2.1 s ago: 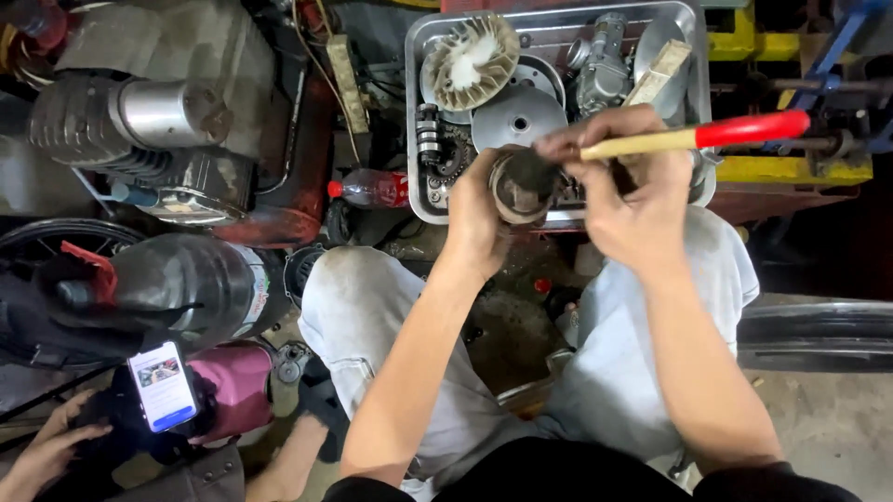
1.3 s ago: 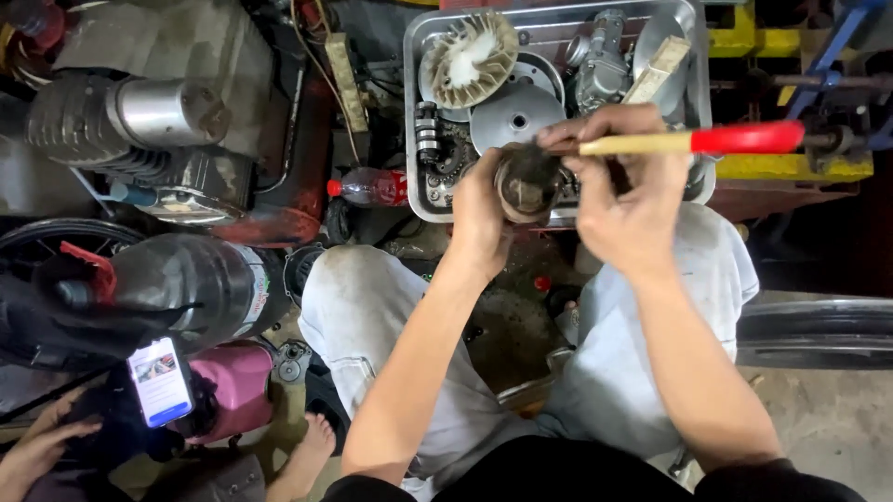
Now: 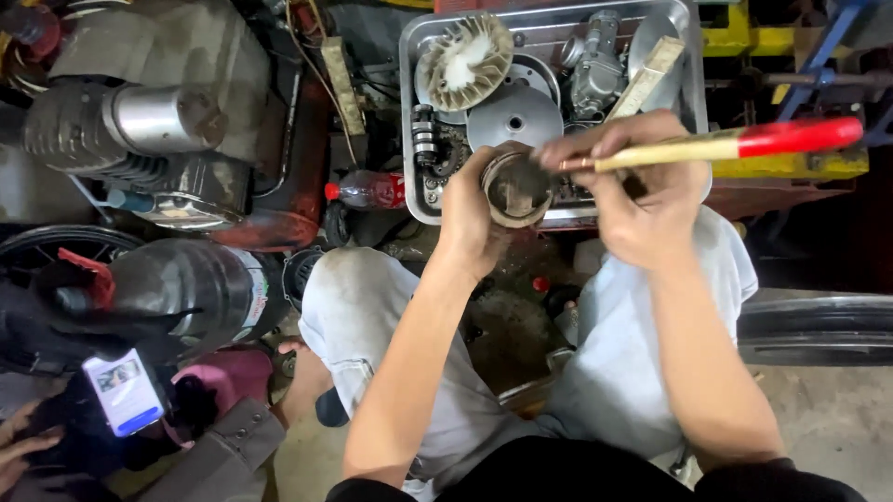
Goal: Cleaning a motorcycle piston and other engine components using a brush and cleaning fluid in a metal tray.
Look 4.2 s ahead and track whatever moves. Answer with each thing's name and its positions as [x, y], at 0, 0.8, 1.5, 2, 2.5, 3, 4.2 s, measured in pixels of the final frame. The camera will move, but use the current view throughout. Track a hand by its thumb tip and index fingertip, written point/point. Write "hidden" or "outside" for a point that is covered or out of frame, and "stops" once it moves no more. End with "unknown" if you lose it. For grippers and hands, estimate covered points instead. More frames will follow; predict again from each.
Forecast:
red-tipped paintbrush: [673, 152] [636, 169] [662, 172] [634, 195] [611, 205] [637, 147] [641, 142]
metal piston: [515, 190] [491, 177] [530, 197] [517, 203] [507, 178] [498, 179] [514, 181]
left hand: [496, 157]/[529, 159] [468, 146]/[499, 145] [507, 159]/[523, 171] [503, 152]/[534, 159] [491, 149]/[520, 158] [479, 151]/[512, 151] [490, 154]/[525, 154]
right hand: [580, 159]/[596, 154] [565, 181]/[565, 176] [568, 158]/[588, 154] [554, 184]/[556, 181] [556, 207]/[541, 212] [573, 173]/[572, 164] [531, 182]/[578, 149]

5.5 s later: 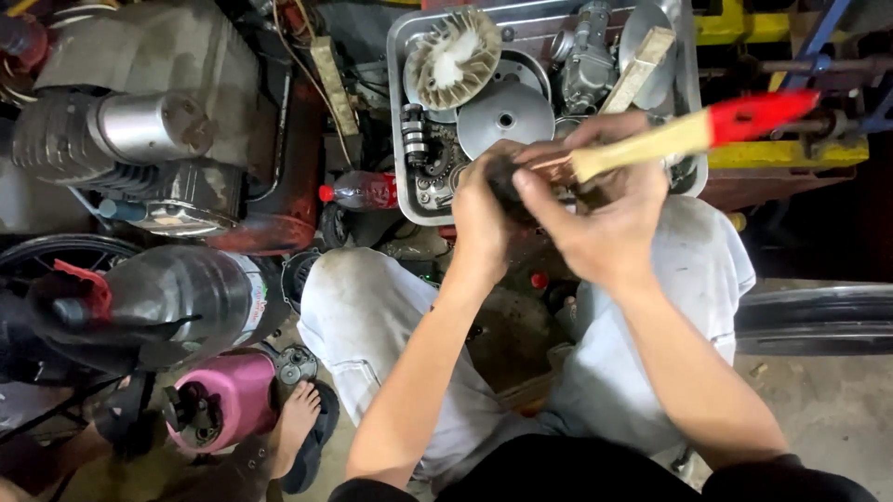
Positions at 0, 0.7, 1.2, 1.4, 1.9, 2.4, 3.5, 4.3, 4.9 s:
red-tipped paintbrush: [645, 145] [657, 128] [628, 141] [629, 142] [624, 135] [673, 112] [633, 137] [661, 119] [570, 173]
metal piston: [511, 188] [501, 181] [483, 178] [480, 175] [492, 178] [523, 193] [509, 186] [501, 181] [467, 225]
left hand: [492, 166]/[522, 152] [473, 150]/[507, 148] [457, 152]/[494, 148] [453, 150]/[489, 147] [467, 149]/[502, 149] [492, 144]/[520, 134] [484, 132]/[526, 166] [471, 149]/[502, 145] [439, 202]/[458, 189]
right hand: [525, 167]/[578, 143] [532, 168]/[578, 138] [521, 181]/[561, 150] [520, 184]/[558, 152] [522, 176]/[557, 146] [544, 152]/[592, 124] [529, 178]/[564, 145] [538, 166]/[578, 133] [475, 212]/[516, 174]

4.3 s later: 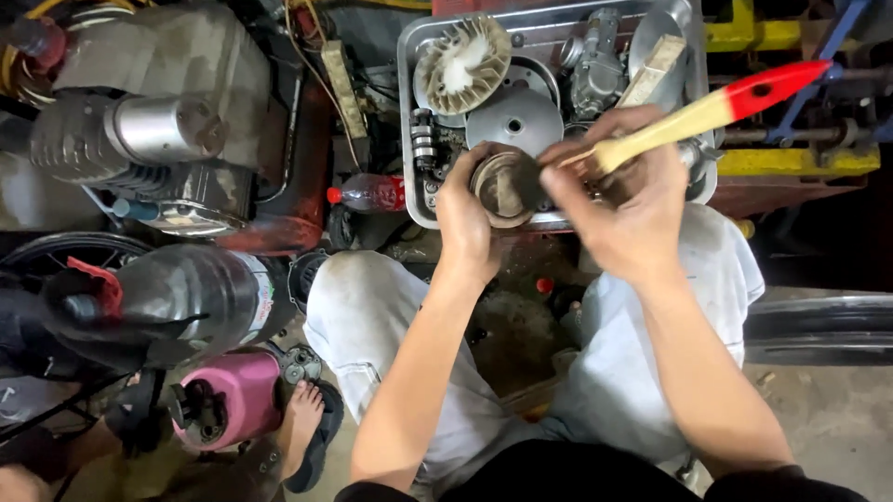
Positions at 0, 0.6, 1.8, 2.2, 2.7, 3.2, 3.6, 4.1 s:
red-tipped paintbrush: [664, 131] [573, 183] [340, 395] [393, 348] [527, 284] [561, 287] [585, 268] [599, 264]
metal piston: [505, 188] [471, 232] [303, 386] [351, 349] [443, 298] [481, 276] [498, 281] [503, 278]
left hand: [476, 157]/[506, 153] [443, 209]/[462, 196] [273, 377]/[299, 365] [321, 327]/[344, 323] [420, 271]/[434, 271] [483, 238]/[497, 240] [486, 242]/[504, 242] [496, 248]/[514, 243]
right hand: [542, 176]/[582, 144] [478, 220]/[519, 183] [286, 432]/[293, 406] [335, 389]/[352, 363] [440, 308]/[468, 290] [492, 298]/[519, 281] [511, 285]/[537, 270] [513, 286]/[543, 269]

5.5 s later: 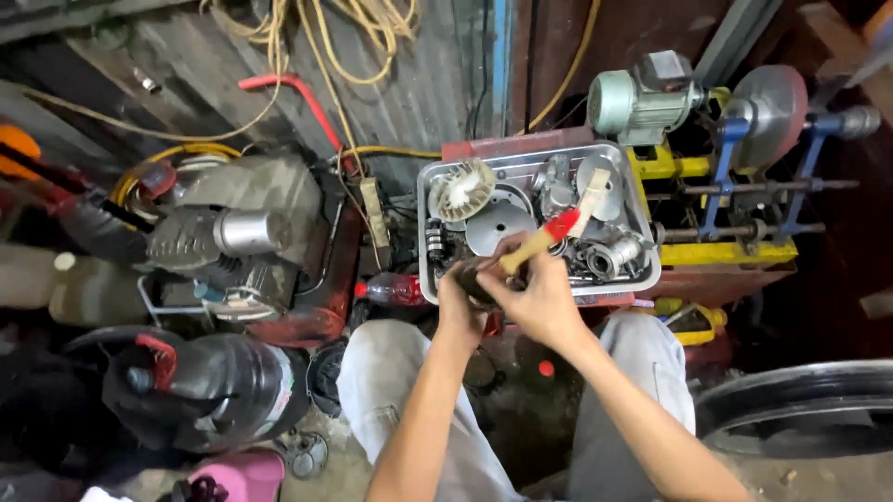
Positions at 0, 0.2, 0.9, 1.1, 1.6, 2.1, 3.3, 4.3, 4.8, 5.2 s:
red-tipped paintbrush: [525, 251] [534, 248] [561, 263] [589, 248] [579, 267] [599, 257] [610, 264] [591, 272] [595, 295] [595, 312]
metal piston: [476, 280] [480, 290] [496, 289] [515, 288] [515, 292] [522, 292] [521, 294] [525, 310] [522, 309] [516, 304]
left hand: [478, 253]/[499, 257] [468, 263]/[484, 267] [489, 266]/[501, 264] [500, 262]/[513, 262] [508, 263]/[522, 263] [509, 266]/[522, 265] [510, 269]/[526, 269] [516, 282]/[529, 280] [515, 281]/[532, 283] [510, 277]/[529, 274]
right hand: [483, 273]/[499, 253] [482, 271]/[500, 254] [507, 288]/[528, 267] [526, 271]/[552, 252] [523, 288]/[546, 268] [537, 273]/[561, 257] [549, 283]/[576, 266] [535, 288]/[558, 273] [529, 299]/[550, 290] [523, 312]/[546, 302]

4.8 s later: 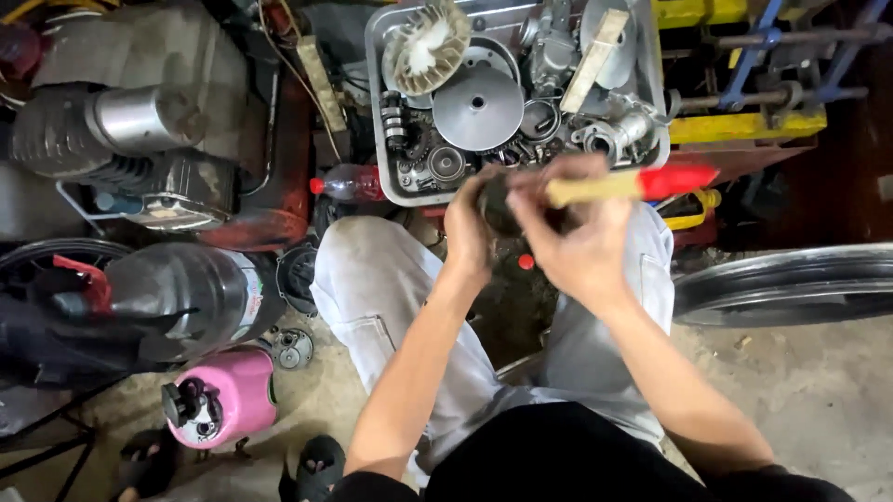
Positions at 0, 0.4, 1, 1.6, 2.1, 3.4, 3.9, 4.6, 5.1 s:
red-tipped paintbrush: [594, 188] [592, 209] [616, 181] [611, 183] [572, 211] [528, 196] [594, 108] [568, 96] [567, 50]
metal piston: [501, 204] [493, 197] [499, 203] [504, 203] [493, 208] [484, 224] [557, 138] [550, 128] [544, 127]
wooden wire brush: [594, 60] [594, 60] [594, 60] [594, 60] [594, 60] [594, 60] [594, 60] [594, 60] [594, 41]
left hand: [493, 169]/[514, 170] [487, 164]/[510, 159] [484, 170]/[508, 167] [490, 175]/[513, 177] [489, 175]/[508, 175] [490, 213]/[480, 188] [504, 177]/[495, 164] [497, 188]/[501, 178] [494, 190]/[500, 179]
right hand: [510, 195]/[537, 182] [502, 211]/[531, 199] [527, 199]/[556, 184] [510, 191]/[543, 178] [494, 218]/[520, 205] [498, 231]/[508, 224] [551, 152]/[581, 136] [564, 129]/[577, 118] [567, 76]/[596, 75]

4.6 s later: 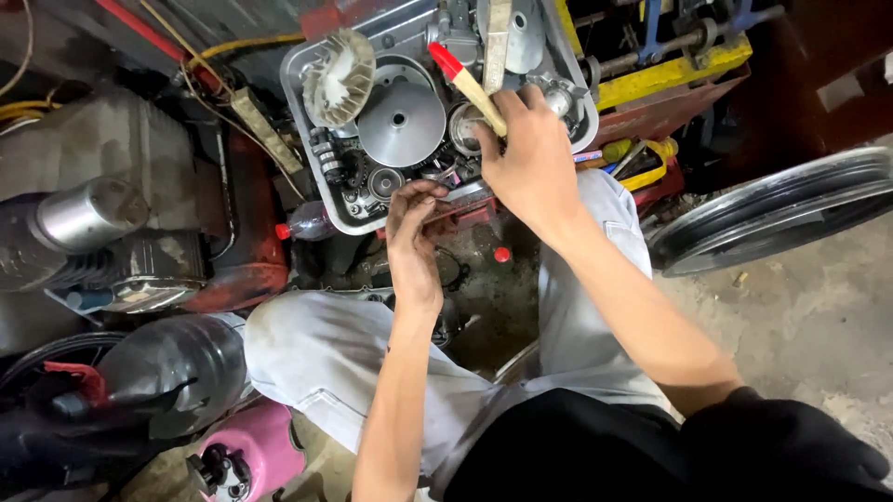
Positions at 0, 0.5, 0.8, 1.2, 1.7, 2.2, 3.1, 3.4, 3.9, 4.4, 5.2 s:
red-tipped paintbrush: [474, 95] [471, 47] [491, 31] [535, 215] [623, 250] [694, 166] hidden hidden hidden hidden hidden
wooden wire brush: [497, 42] [493, 32] [517, 16] [527, 209] [544, 270] [616, 228] hidden hidden hidden hidden hidden
left hand: [429, 201]/[431, 190] [425, 205]/[430, 192] [433, 207]/[438, 197] [502, 255]/[519, 223] [502, 292]/[509, 285] [576, 256]/[569, 244] unknown
right hand: [480, 128]/[490, 113] [479, 72]/[506, 63] [492, 64]/[501, 33] [510, 241]/[537, 245] [592, 269]/[594, 260] [670, 171]/[652, 179] unknown

